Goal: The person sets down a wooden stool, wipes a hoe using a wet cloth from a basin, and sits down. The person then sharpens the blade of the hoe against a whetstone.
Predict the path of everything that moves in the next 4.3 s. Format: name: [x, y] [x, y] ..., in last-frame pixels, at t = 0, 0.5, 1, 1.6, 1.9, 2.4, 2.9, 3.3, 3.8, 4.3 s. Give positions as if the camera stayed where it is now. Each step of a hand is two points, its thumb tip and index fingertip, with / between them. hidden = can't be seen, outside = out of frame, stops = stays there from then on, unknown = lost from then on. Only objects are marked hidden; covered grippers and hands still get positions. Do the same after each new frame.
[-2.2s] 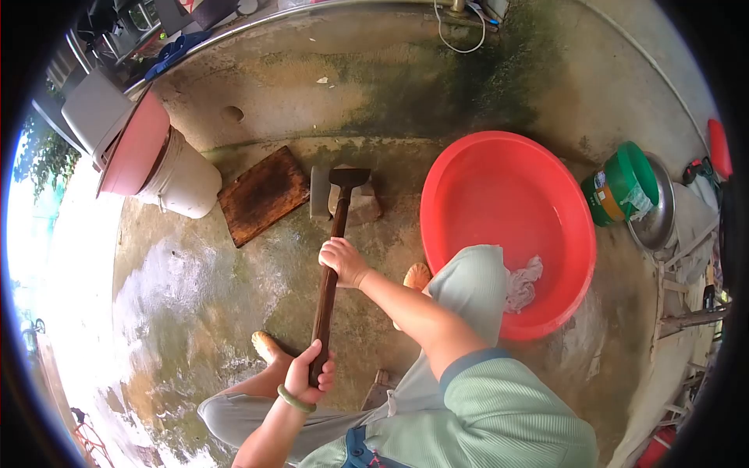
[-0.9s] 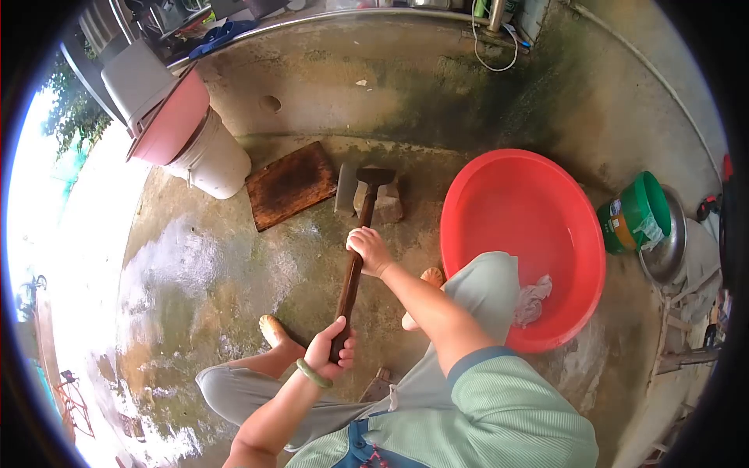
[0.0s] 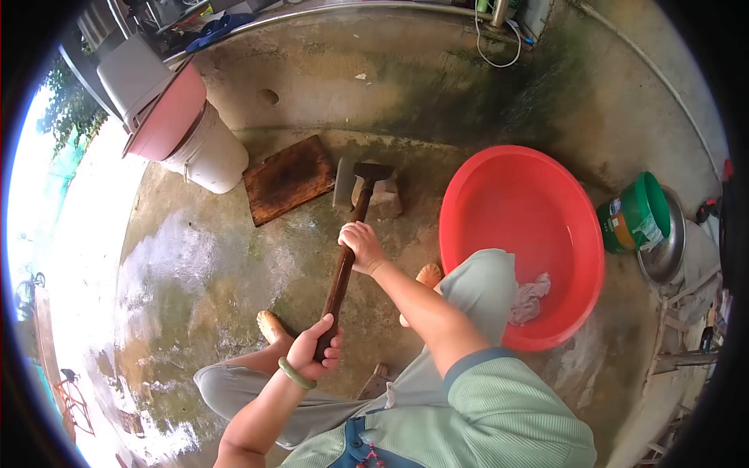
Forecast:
hoe with a dark wooden handle: [348, 255] [347, 270] [340, 285] [340, 273] [342, 286] [346, 290] [351, 278] [345, 286] [350, 278] [361, 262]
left hand: [326, 320]/[336, 335] [327, 340]/[340, 355] [319, 364]/[331, 379] [322, 344]/[333, 360] [322, 369]/[331, 384] [332, 370]/[336, 382] [342, 350]/[347, 364] [332, 364]/[339, 380] [324, 350]/[333, 366] [322, 330]/[335, 343]
right hand: [341, 253]/[344, 246] [341, 265]/[343, 261] [331, 286]/[334, 282] [335, 271]/[336, 266] [335, 289]/[337, 286] [340, 285]/[341, 283] [347, 272]/[347, 268] [343, 283]/[343, 280] [346, 278]/[347, 274] [353, 266]/[354, 260]

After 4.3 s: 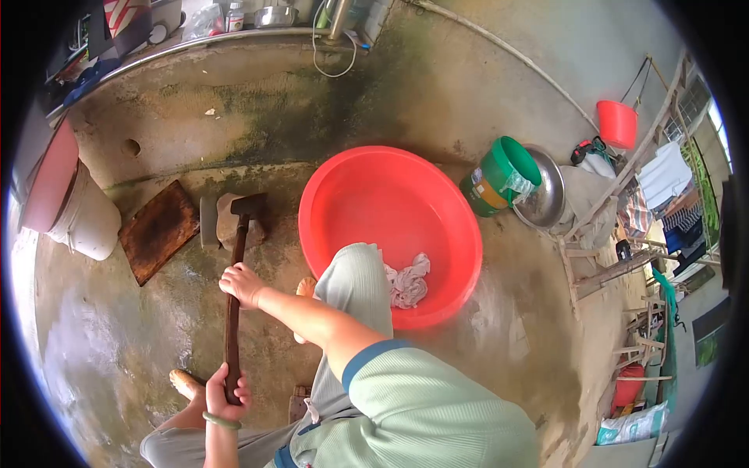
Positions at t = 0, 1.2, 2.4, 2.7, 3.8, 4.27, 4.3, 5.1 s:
hoe with a dark wooden handle: [234, 289] [236, 314] [231, 308] [225, 287] [230, 333] [222, 331] [221, 325] [225, 336]
left hand: [222, 364]/[238, 373] [225, 391]/[241, 397] [216, 394]/[232, 399] [206, 360]/[224, 368] [228, 404]/[249, 412] [220, 399]/[241, 407] [219, 392]/[239, 400] [224, 412]/[242, 420]
right hand: [229, 296]/[228, 290] [235, 324]/[231, 317] [231, 323]/[226, 317] [220, 293]/[218, 289] [231, 325]/[228, 321] [226, 323]/[222, 321] [224, 319]/[221, 315] [230, 331]/[224, 328]

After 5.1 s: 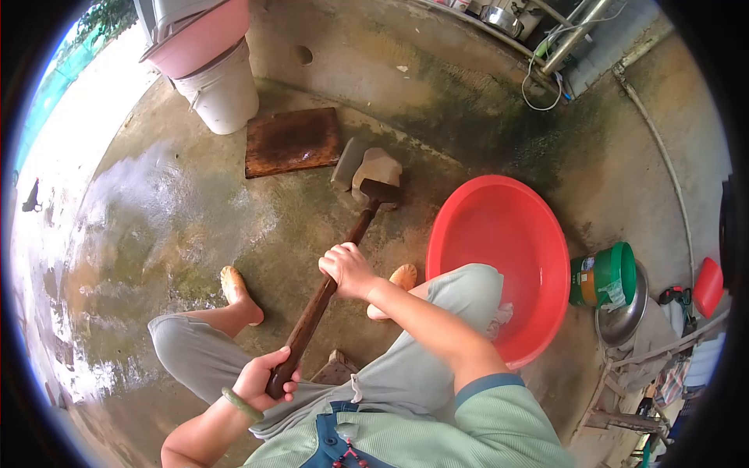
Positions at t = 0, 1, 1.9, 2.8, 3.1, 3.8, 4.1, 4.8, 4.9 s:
hoe with a dark wooden handle: [331, 280] [342, 261] [336, 254] [332, 251] [331, 280] [343, 253] [335, 247] [330, 264] [332, 262]
left hand: [283, 347]/[297, 364] [299, 321]/[311, 337] [298, 311]/[311, 329] [290, 309]/[302, 324] [284, 347]/[298, 362] [305, 315]/[315, 329] [297, 309]/[308, 323] [292, 333]/[302, 347] [297, 335]/[304, 349]
right hand: [331, 275]/[330, 270] [343, 253]/[342, 250] [337, 249]/[336, 245] [334, 247]/[331, 243] [330, 276]/[330, 271] [336, 248]/[338, 243] [328, 243]/[331, 239] [321, 258]/[327, 257] [322, 258]/[328, 256]

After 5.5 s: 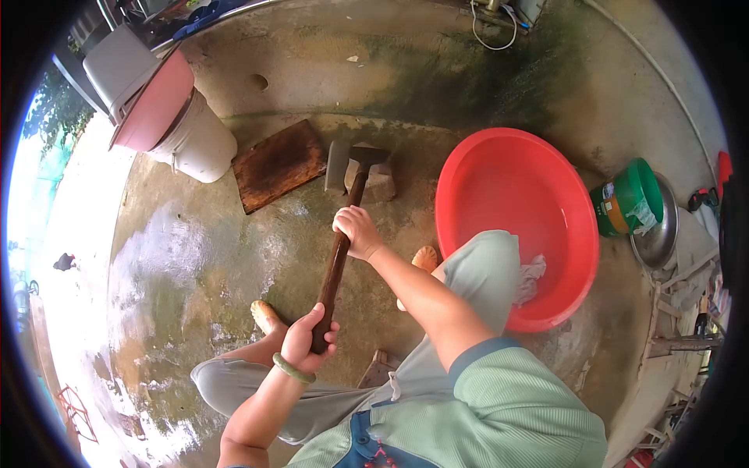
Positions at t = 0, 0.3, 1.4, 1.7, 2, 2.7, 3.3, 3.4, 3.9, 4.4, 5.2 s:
hoe with a dark wooden handle: [342, 241] [344, 255] [342, 257] [343, 246] [341, 274] [339, 255] [317, 248] [317, 265] [345, 284] [346, 272] [335, 281]
left hand: [319, 312]/[327, 324] [321, 335]/[328, 344] [319, 329]/[328, 338] [319, 315]/[329, 325] [321, 354]/[329, 364] [320, 324]/[330, 335] [300, 336]/[289, 330] [295, 354]/[279, 337] [328, 358]/[340, 381] [326, 347]/[345, 369] [317, 358]/[338, 382]
right hand: [337, 238]/[340, 234] [337, 255]/[341, 251] [334, 253]/[340, 246] [336, 242]/[340, 237] [332, 275]/[335, 271] [336, 246]/[337, 242] [319, 243]/[314, 238] [329, 256]/[323, 253] [351, 281]/[346, 280] [347, 272]/[342, 271] [336, 280]/[331, 279]

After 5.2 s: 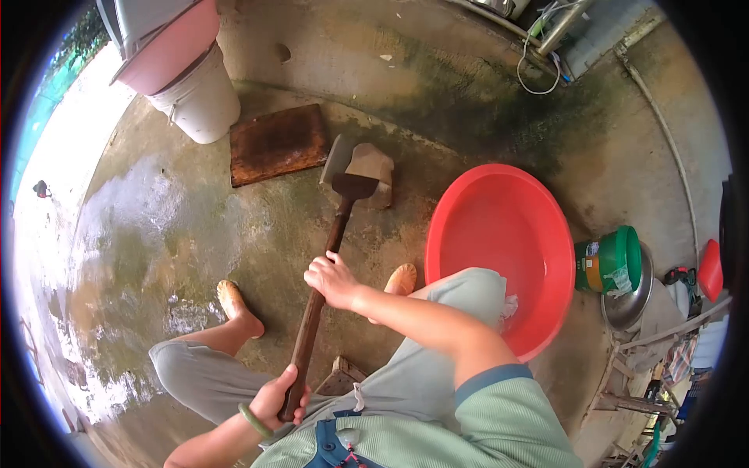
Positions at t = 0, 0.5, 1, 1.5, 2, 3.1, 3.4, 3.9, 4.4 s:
hoe with a dark wooden handle: [320, 287] [324, 280] [337, 264] [353, 243] [345, 227] [352, 242] [365, 221] [432, 203] [420, 202]
left hand: [289, 365]/[307, 392] [293, 356]/[305, 382] [309, 337]/[318, 363] [335, 322]/[338, 343] [330, 334]/[322, 329] [341, 299]/[341, 285] [356, 287]/[373, 266] [467, 278]/[465, 262] [445, 302]/[445, 292]
right hand: [318, 284]/[313, 282] [323, 277]/[320, 275] [333, 262]/[330, 260] [495, 208]/[490, 213] [455, 193]/[446, 193] [485, 359]/[488, 354] [537, 346]/[537, 346] [478, 259]/[484, 249] [486, 310]/[500, 288]

